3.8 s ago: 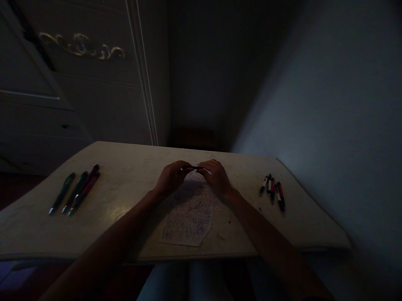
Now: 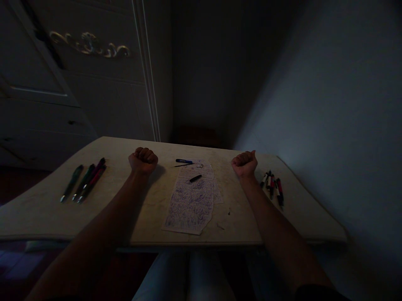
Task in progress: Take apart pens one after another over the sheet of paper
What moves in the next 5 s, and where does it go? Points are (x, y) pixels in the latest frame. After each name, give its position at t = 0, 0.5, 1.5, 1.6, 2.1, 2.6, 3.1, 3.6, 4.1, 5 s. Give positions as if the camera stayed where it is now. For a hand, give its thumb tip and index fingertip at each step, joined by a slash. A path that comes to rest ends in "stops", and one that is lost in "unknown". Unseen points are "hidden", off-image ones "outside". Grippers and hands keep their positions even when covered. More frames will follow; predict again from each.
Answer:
thin ink refill: (181, 166) (181, 166) (185, 164) (185, 164) (188, 165) (194, 169) (193, 172) (203, 155) (203, 154) (201, 158)
left hand: (143, 147)/(136, 157) (146, 150)/(140, 156) (178, 166)/(180, 167) (178, 165)/(181, 165) (177, 164)/(183, 163) (184, 167)/(188, 168) (181, 164)/(185, 161) (180, 158)/(181, 154) (181, 156)/(178, 151) (182, 160)/(181, 156)
right hand: (252, 150)/(249, 163) (246, 154)/(244, 164) (202, 168)/(199, 168) (203, 168)/(199, 167) (201, 166)/(199, 166) (196, 171)/(195, 168) (198, 171)/(196, 172) (210, 158)/(209, 159) stops

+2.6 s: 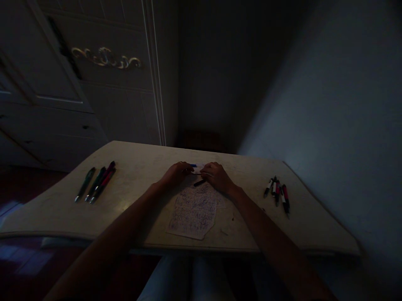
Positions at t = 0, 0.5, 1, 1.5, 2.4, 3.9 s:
thin ink refill: (199, 173) (197, 177) (207, 160) (208, 159) (206, 163) (204, 171)
left hand: (189, 171)/(193, 172) (186, 168)/(190, 165) (185, 162)/(186, 159) (186, 161)/(184, 156) (187, 164)/(186, 161) (193, 170)/(194, 170)
right hand: (201, 175)/(199, 173) (202, 175)/(201, 176) (215, 163)/(213, 164) (215, 161)/(213, 162) (214, 162)/(212, 164) (209, 169)/(206, 171)

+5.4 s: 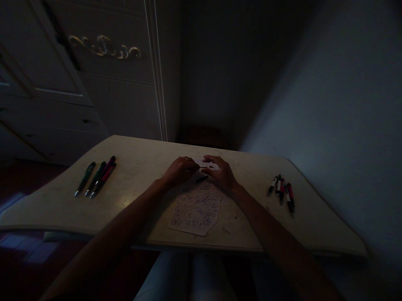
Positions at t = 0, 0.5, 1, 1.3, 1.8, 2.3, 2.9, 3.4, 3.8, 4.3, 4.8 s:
right hand: (202, 170)/(204, 156) (207, 167)/(206, 167) (209, 164)/(207, 166) (208, 165)/(207, 167) (205, 166)/(205, 168) (200, 169)/(199, 170) (217, 164)/(217, 165) (213, 166)/(211, 163) (207, 167)/(205, 166) (203, 166)/(201, 165) (202, 167)/(201, 167)

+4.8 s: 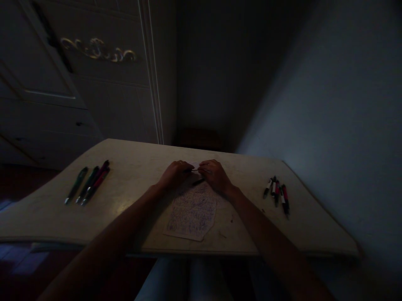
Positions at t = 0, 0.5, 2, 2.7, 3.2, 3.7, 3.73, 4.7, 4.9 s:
thin ink refill: (196, 170) (209, 156) (209, 155) (201, 157) (203, 156) (202, 159) (201, 159) (200, 165) (201, 165)
left hand: (191, 173)/(195, 170) (186, 170)/(188, 164) (185, 153)/(184, 150) (188, 155)/(188, 155) (189, 156)/(188, 155) (191, 158)/(190, 157) (191, 158)/(190, 157) (189, 166)/(191, 165) (190, 167)/(192, 165)
right hand: (198, 170)/(197, 170) (217, 158)/(217, 157) (219, 157)/(218, 158) (215, 158)/(214, 158) (215, 158)/(215, 157) (212, 161)/(212, 161) (212, 161)/(212, 162) (209, 166)/(208, 167) (210, 165)/(210, 166)

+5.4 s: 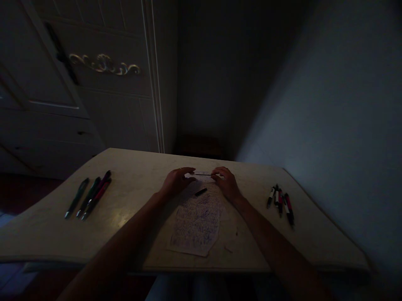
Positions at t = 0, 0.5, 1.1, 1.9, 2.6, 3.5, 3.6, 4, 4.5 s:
left hand: (195, 179)/(195, 170) (185, 182)/(184, 176) (183, 170)/(183, 171) (185, 173)/(185, 172) (186, 175)/(186, 173) (190, 178)/(192, 174) (190, 179)/(192, 175) (191, 180)/(194, 175) (191, 181)/(196, 180)

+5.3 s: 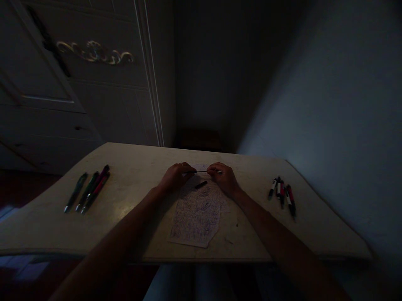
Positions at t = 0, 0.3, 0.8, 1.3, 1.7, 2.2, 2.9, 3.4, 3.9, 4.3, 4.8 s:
right hand: (208, 170)/(207, 172) (208, 170)/(207, 172) (209, 169)/(208, 172) (208, 171)/(207, 173) (207, 171)/(207, 173) (206, 171)/(206, 172) (221, 173)/(220, 171) (221, 172)/(220, 173) (219, 171)/(219, 172) (217, 170)/(215, 166) (215, 165)/(214, 165)

